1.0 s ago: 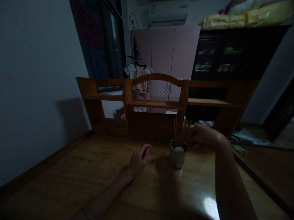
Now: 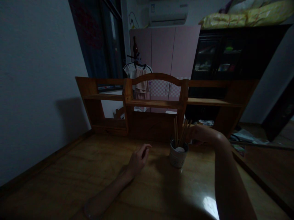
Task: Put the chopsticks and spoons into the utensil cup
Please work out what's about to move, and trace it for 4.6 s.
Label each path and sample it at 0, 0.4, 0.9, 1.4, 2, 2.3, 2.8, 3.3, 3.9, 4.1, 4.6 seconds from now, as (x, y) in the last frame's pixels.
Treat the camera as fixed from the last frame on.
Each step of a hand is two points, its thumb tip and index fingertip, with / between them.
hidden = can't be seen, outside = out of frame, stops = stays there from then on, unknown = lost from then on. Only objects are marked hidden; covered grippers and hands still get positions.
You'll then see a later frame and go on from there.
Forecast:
right hand: (190, 137)/(189, 138) (189, 137)/(191, 141) (190, 139)/(190, 141) (188, 123)/(191, 123) (188, 121)/(190, 123) (190, 122)/(189, 122) (194, 123)/(188, 123) (190, 124)/(189, 123) (189, 124)/(192, 127) (189, 123)/(192, 127) (191, 127)/(194, 130)

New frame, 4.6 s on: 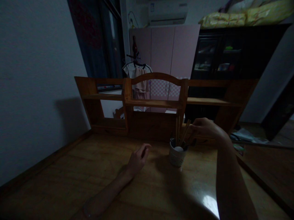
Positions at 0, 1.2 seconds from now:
right hand: (191, 127)/(193, 129) (194, 119)/(197, 123)

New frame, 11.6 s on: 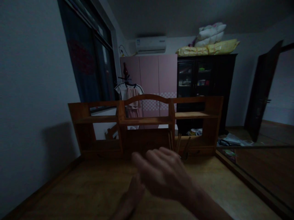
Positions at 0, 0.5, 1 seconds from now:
right hand: (146, 167)/(137, 158) (197, 169)/(197, 159) (170, 177)/(172, 162)

